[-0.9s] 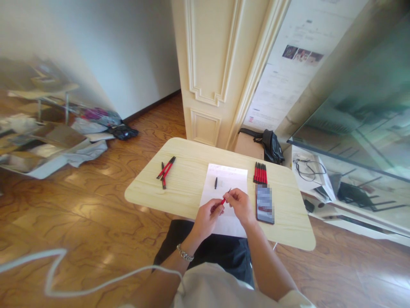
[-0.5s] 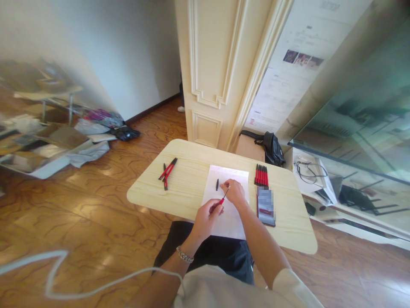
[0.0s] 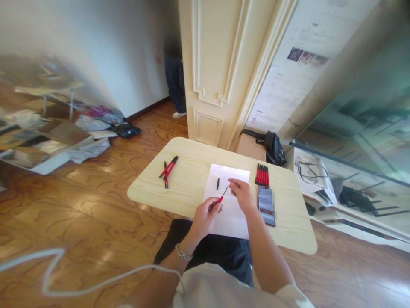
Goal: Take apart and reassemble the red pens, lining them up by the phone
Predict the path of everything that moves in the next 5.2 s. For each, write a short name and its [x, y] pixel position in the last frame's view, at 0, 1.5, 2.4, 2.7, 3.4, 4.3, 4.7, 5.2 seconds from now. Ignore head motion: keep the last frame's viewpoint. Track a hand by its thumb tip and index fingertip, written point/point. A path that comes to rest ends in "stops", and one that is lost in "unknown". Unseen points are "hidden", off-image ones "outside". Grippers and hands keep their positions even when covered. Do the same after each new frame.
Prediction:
black pen grip tip: [218, 183] [218, 183] [225, 181] [238, 174] [231, 182] [228, 191] stops
right hand: [231, 183]/[228, 181] [230, 187]/[228, 187] [224, 179]/[223, 180] [240, 176]/[238, 173] [232, 183]/[231, 180] [229, 193]/[227, 191] [224, 193]/[225, 196] [228, 193]/[226, 191]

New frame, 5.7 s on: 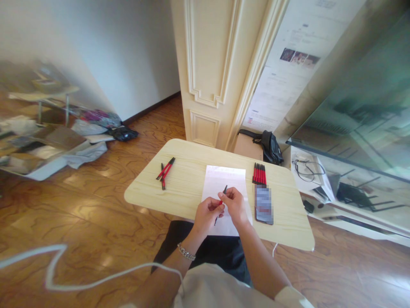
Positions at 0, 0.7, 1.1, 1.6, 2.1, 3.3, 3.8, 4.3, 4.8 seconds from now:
red pen: [220, 205] [219, 205] [219, 203] [220, 203] [221, 204] [245, 201] [246, 200] [243, 194] [250, 182]
black pen grip tip: [225, 190] [224, 191] [225, 191] [227, 193] [227, 196] [237, 210] [238, 210] [234, 196] [238, 178]
left hand: [225, 205]/[221, 206] [224, 205]/[222, 205] [223, 206]/[222, 206] [222, 207]/[222, 207] [224, 208]/[222, 207] [220, 202]/[218, 200] [219, 202]/[217, 200] [216, 194]/[219, 191] [216, 197]/[221, 193]
right hand: [222, 193]/[224, 195] [225, 192]/[222, 190] [226, 192]/[222, 191] [224, 192]/[225, 198] [227, 190]/[223, 193] [255, 184]/[249, 193] [257, 184]/[250, 192] [257, 181]/[246, 188] [243, 177]/[245, 180]

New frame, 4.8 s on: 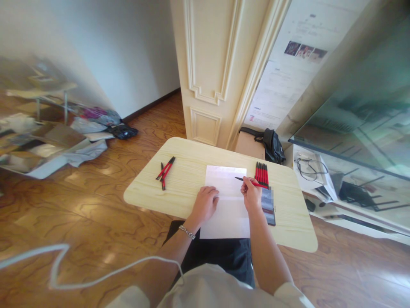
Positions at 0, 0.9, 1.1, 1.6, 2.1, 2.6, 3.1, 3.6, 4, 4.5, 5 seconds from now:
red pen: [252, 182] [248, 178] [247, 179] [247, 179] [250, 178] [259, 183] [255, 190] [248, 192] [236, 197] [264, 182] [271, 176]
black pen grip tip: [240, 179] [240, 176] [239, 177] [238, 177] [241, 176] [248, 191] [245, 195] [237, 197] [225, 189] [263, 171] [270, 168]
left hand: [217, 198]/[222, 194] [227, 194]/[229, 183] [227, 194]/[229, 183] [227, 194]/[228, 183] [227, 194]/[229, 183] [226, 195]/[229, 189] [227, 206]/[228, 200] [240, 204]/[242, 198] [231, 193]/[231, 196] [243, 196]/[240, 192] [232, 199]/[230, 198]
right hand: [245, 178]/[247, 181] [240, 176]/[240, 176] [239, 177]/[239, 178] [240, 177]/[239, 178] [242, 175]/[242, 176] [260, 176]/[255, 174] [274, 180]/[259, 189] [257, 186]/[253, 184] [244, 204]/[242, 200] [264, 192]/[262, 190] [271, 178]/[271, 177]

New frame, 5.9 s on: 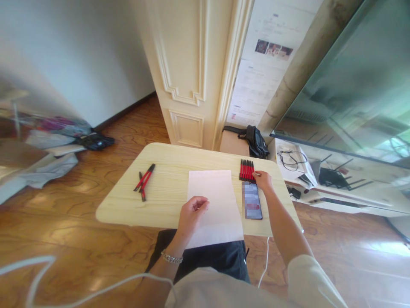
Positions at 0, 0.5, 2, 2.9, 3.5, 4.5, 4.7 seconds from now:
red pen: [142, 188] [140, 187] [209, 196] [213, 201] [206, 209] [205, 217] [205, 217]
black pen grip tip: [140, 176] [139, 177] [210, 187] [210, 186] [208, 193] stops
left hand: [209, 204]/[208, 202] [145, 191]/[146, 190] [210, 204]/[206, 205] [200, 208]/[200, 210] [211, 201]/[209, 203] [210, 203]/[212, 207] [210, 204]/[212, 206]
right hand: [255, 173]/[256, 172] [209, 204]/[209, 194] [220, 192]/[217, 184] [209, 187]/[213, 190] [209, 191]/[206, 190] stops

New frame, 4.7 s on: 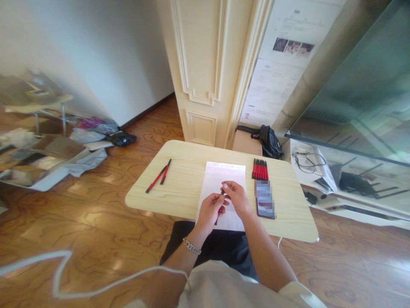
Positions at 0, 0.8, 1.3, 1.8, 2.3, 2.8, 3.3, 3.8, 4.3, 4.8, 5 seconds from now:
red pen: [219, 210] [218, 209] [211, 215] [208, 213] [214, 215] [211, 215] [215, 215] [215, 217] [217, 211] [222, 212] [222, 211]
black pen grip tip: [222, 190] [223, 190] [226, 178] [217, 186] stops
thin pen refill: hidden hidden [215, 196] [211, 193] [220, 195] [216, 196] [221, 198] [228, 189] stops
left hand: [225, 197]/[226, 200] [225, 197]/[226, 197] [218, 201]/[219, 203] [213, 199]/[215, 201] [221, 201]/[222, 203] [218, 201]/[219, 203] [223, 201]/[224, 202] [220, 202]/[222, 200] [222, 195]/[218, 196] [227, 200]/[223, 200] [226, 200]/[223, 201]
right hand: [226, 185]/[223, 185] [225, 187]/[222, 185] [224, 174]/[225, 172] [216, 183]/[219, 185] [224, 184]/[223, 189] [223, 185]/[225, 189] [222, 192]/[221, 196] [227, 183]/[229, 187] [222, 193]/[217, 195] [227, 192]/[224, 193] [229, 188]/[228, 187]

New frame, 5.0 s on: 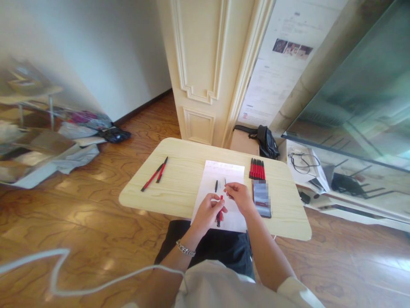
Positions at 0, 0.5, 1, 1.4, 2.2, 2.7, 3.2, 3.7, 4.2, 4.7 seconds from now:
red pen: [220, 210] [218, 210] [216, 203] [235, 187] [235, 185] [235, 185] [235, 186] [235, 185] [222, 200] [215, 201]
left hand: [224, 200]/[220, 200] [221, 198]/[221, 200] [218, 194]/[218, 195] [220, 197]/[219, 194] [213, 210]/[214, 205] [215, 207]/[215, 204] [218, 208]/[217, 206] [219, 209]/[219, 206] [223, 201]/[225, 200] [219, 201]/[219, 203]
right hand: [227, 187]/[225, 187] [229, 184]/[228, 186] [222, 200]/[222, 200] [234, 189]/[236, 187] [226, 211]/[225, 207] [238, 195]/[236, 195] [235, 180]/[236, 181] [232, 178]/[236, 181] [225, 194]/[222, 194] [233, 185]/[230, 182]

